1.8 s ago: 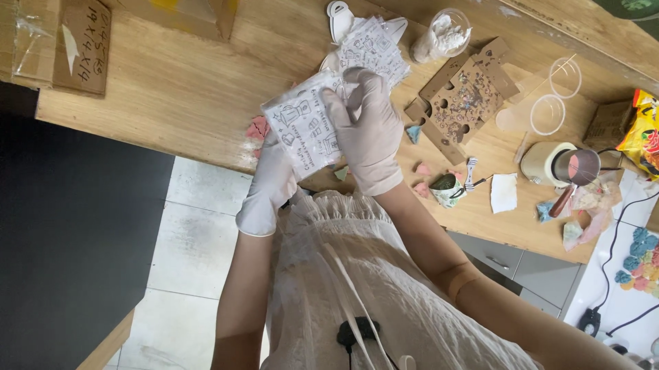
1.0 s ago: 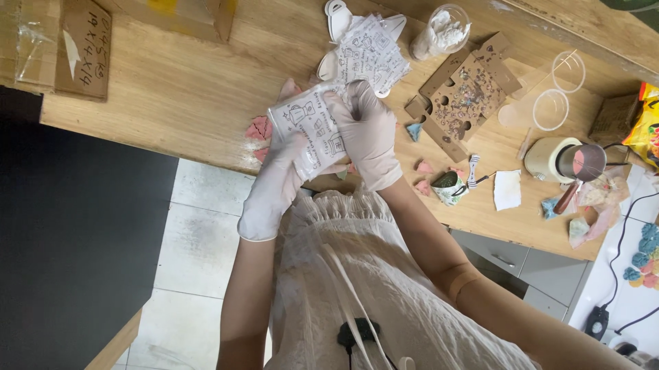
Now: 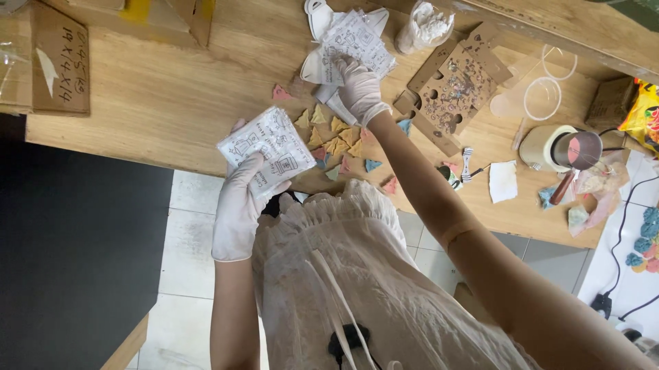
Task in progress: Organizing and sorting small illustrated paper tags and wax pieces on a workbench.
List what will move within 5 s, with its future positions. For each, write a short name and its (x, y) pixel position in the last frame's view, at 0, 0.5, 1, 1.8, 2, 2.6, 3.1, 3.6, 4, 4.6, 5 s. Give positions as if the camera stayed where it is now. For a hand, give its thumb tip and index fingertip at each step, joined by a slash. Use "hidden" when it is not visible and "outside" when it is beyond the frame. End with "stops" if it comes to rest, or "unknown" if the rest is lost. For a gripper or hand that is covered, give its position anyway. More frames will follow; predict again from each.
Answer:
stack of illustrated white packets: (267, 151) (286, 160) (332, 180) (380, 192) (389, 186) (433, 147) (428, 145) (439, 147) (427, 146) (389, 157) (379, 162)
illustrated white packet: (335, 64) (333, 88) (369, 128) (437, 179) (453, 178) (449, 148) hidden hidden hidden hidden hidden
left hand: (258, 154)/(241, 123) (273, 164)/(278, 144) (315, 184)/(330, 165) (372, 186)/(386, 179) (384, 184)/(398, 177) (403, 150)/(412, 148) (387, 151)/(402, 152) (398, 153)/(410, 148) (406, 146)/(412, 153) (372, 155)/(386, 146) (363, 160)/(376, 151)
right hand: (339, 81)/(337, 58) (356, 90)/(356, 84) (388, 130)/(382, 112) (457, 177)/(464, 146) (477, 179)/(482, 160) (426, 171)/(445, 156) (408, 182)/(424, 157) (447, 194)/(430, 158) (456, 179)/(424, 149) (423, 145)/(437, 132) (429, 135)/(420, 131)

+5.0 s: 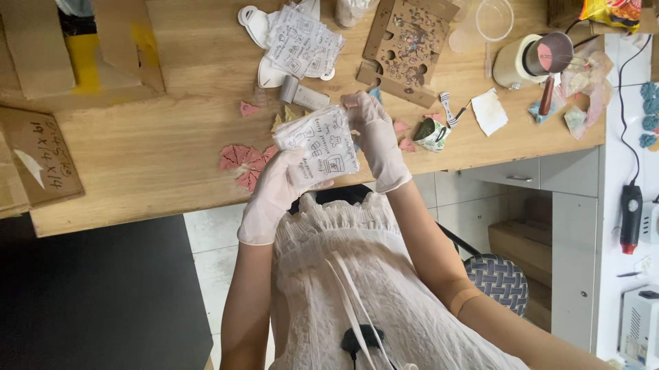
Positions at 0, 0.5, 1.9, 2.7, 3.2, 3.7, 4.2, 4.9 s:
stack of illustrated white packets: (316, 147) (285, 131) (255, 153) (240, 171) (253, 157) (252, 152) (234, 162) (245, 160)
illustrated white packet: hidden hidden (281, 35) (283, 50) (240, 158) hidden hidden hidden
illustrated white packet: hidden hidden hidden hidden (257, 54) (257, 54) (271, 38) (266, 52)
left hand: (298, 151)/(312, 137) (279, 149)/(291, 134) (231, 155)/(258, 145) (204, 176)/(231, 159) (208, 161)/(251, 136) (247, 154)/(262, 142) (219, 170)/(230, 157) (225, 166)/(236, 155)
right hand: (351, 103)/(344, 103) (308, 145)/(312, 117) (266, 126)/(271, 96) (311, 45)/(307, 42) (254, 145)/(252, 129) (249, 141)/(257, 86) (287, 54)/(287, 28) (299, 77)/(297, 73)

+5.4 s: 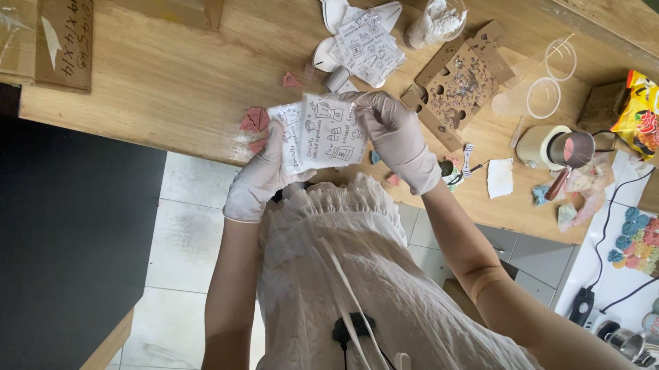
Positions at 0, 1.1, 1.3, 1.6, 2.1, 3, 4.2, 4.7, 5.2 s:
stack of illustrated white packets: (293, 137) (310, 141) (298, 136) (285, 134) (289, 129) (261, 116) (307, 122) (304, 130) (308, 141)
illustrated white packet: (334, 131) (312, 140) hidden hidden hidden hidden hidden hidden hidden
illustrated white packet: (368, 46) (368, 46) (361, 37) (361, 33) (355, 39) (349, 91) (318, 114) (306, 126) (307, 141)
illustrated white packet: hidden hidden hidden hidden hidden (397, 53) (351, 90) (339, 99) (327, 113)
left hand: (276, 124)/(303, 122) (306, 141)/(315, 135) (288, 141)/(299, 133) (273, 141)/(279, 132) (276, 133)/(283, 127) (239, 119)/(271, 101) (299, 117)/(315, 114) (287, 128)/(309, 121) (293, 145)/(305, 136)
right hand: (360, 112)/(354, 110) (322, 126)/(329, 88) (359, 64)/(362, 43) (357, 60)/(361, 43) (388, 39)/(380, 32) (422, 70)/(416, 57) (373, 134)/(365, 139) (355, 149)/(336, 146) (330, 131)/(346, 76)

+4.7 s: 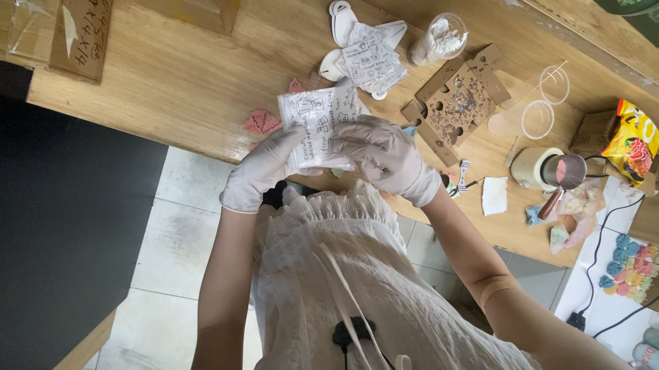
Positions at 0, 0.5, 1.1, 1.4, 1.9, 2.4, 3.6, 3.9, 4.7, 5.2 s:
stack of illustrated white packets: (314, 131) (316, 142) (294, 170) (288, 170) (241, 153) (240, 147) (337, 140) (343, 134) (382, 157) (375, 157)
illustrated white packet: (317, 126) (317, 142) hidden hidden hidden hidden hidden hidden hidden hidden
illustrated white packet: (350, 103) (337, 116) (324, 128) (324, 128) (313, 141) (314, 143) (387, 140) (391, 133) (395, 169) (383, 167)
left hand: (297, 129)/(317, 123) (301, 146)/(313, 138) (290, 179)/(297, 172) (284, 175)/(291, 172) (229, 160)/(234, 154) (229, 152)/(234, 144) (314, 129)/(338, 125) (324, 123)/(344, 123) (375, 149)/(382, 153) (364, 149)/(372, 154)
right hand: (362, 152)/(344, 147) (339, 133)/(358, 81) (318, 155)/(321, 139) (310, 155)/(313, 143) (323, 141)/(323, 112) (320, 135)/(317, 121) (396, 137)/(413, 114) (393, 141)/(397, 132) (393, 156)/(398, 132) (377, 155)/(387, 124)

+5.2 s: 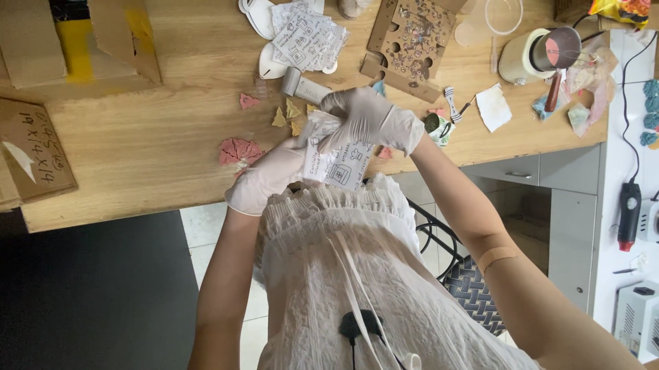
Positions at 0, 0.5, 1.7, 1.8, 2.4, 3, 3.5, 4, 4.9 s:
stack of illustrated white packets: (329, 150) (322, 167) (250, 186) (251, 183) (269, 144) (267, 148) (245, 163) (255, 152) (306, 125)
illustrated white packet: (339, 159) (332, 175) hidden hidden hidden hidden hidden hidden hidden
illustrated white packet: hidden (308, 39) (293, 36) (294, 49) (256, 146) (257, 150) hidden hidden hidden
illustrated white packet: hidden hidden hidden hidden hidden (300, 44) (306, 33) (367, 7) (386, 110)
left hand: (319, 145)/(330, 145) (316, 177)/(328, 163) (247, 193)/(248, 184) (248, 188)/(249, 180) (233, 152)/(262, 130) (259, 157)/(266, 145) (240, 174)/(242, 163) (248, 160)/(249, 152) (295, 133)/(302, 128)
right hand: (324, 152)/(322, 116) (315, 166)/(320, 141) (318, 38)/(317, 29) (322, 20)/(323, 6) (317, 151)/(300, 145) (328, 97)/(320, 98) (327, 39)/(344, 39) (384, 27)/(378, 20) (394, 94)/(380, 69)

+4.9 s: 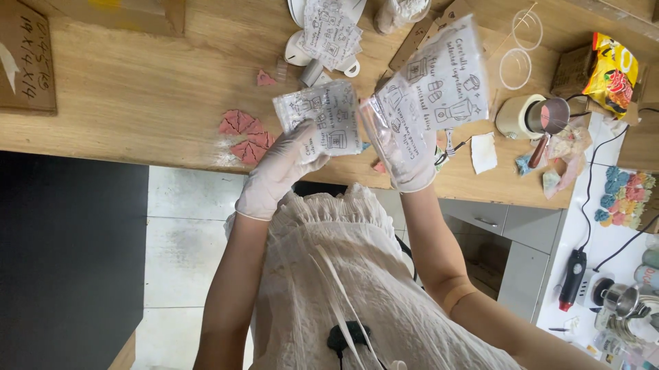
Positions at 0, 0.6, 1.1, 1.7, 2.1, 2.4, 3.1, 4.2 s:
stack of illustrated white packets: (319, 120) (299, 104) (282, 108) (264, 100) (271, 102) (276, 100) (302, 92) (261, 107)
illustrated white packet: (399, 125) (371, 111) (328, 109) (308, 102) (320, 107) (381, 66) (308, 92) hidden
illustrated white packet: (448, 74) (434, 76) (417, 63) (401, 102) hidden hidden hidden (370, 102)
left hand: (308, 125)/(315, 122) (307, 120)/(313, 118) (289, 119)/(304, 111) (278, 118)/(275, 105) (286, 121)/(287, 109) (280, 114)/(281, 102) (289, 124)/(296, 122) (247, 110)/(258, 99)
right hand: (411, 112)/(403, 86) (410, 102)/(393, 85) (404, 90)/(396, 85) (422, 109)/(415, 98) (345, 106)/(353, 106) (384, 87)/(401, 87) (296, 127)/(302, 114) (381, 113)/(386, 107)

